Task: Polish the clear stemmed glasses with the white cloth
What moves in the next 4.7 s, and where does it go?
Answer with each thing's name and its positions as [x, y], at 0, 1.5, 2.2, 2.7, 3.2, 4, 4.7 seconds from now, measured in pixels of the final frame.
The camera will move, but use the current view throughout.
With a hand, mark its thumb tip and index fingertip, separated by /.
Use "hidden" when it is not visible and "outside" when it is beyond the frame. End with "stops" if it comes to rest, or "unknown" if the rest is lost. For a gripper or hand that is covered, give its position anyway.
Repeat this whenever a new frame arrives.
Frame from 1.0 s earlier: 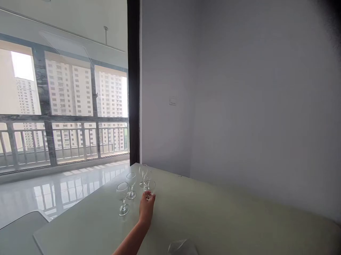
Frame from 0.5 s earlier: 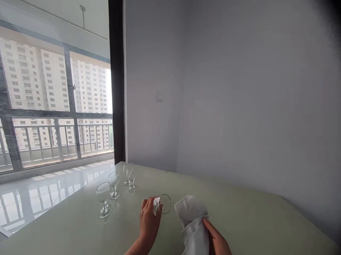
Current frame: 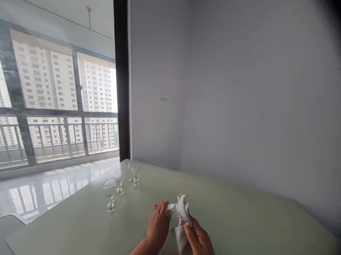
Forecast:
white cloth: [183, 221] [194, 238] [208, 233] [206, 229] [215, 218] [207, 222] [183, 220]
small clear stemmed glass: [173, 210] hidden [195, 227] [197, 224] [195, 225] [205, 231] [183, 201]
left hand: [168, 210]/[170, 207] [188, 230]/[191, 212] [196, 231]/[194, 231] [198, 233]/[193, 228] [190, 221]/[197, 248] [202, 237]/[197, 251] [177, 203]/[184, 206]
right hand: [188, 223]/[182, 214] [194, 225]/[195, 239] [204, 249]/[204, 248] [204, 241]/[202, 235] [228, 231]/[209, 218] [202, 200]/[210, 212] [181, 230]/[174, 218]

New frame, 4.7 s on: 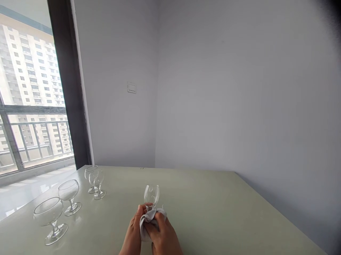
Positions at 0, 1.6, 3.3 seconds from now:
white cloth: [151, 222] [154, 220] [141, 235]
small clear stemmed glass: [151, 201] [136, 204] [215, 184]
left hand: [143, 206]/[152, 207] [149, 208]/[151, 215] [164, 234]/[166, 238]
right hand: [149, 234]/[141, 223] [156, 208]/[151, 218] [215, 194]/[215, 192]

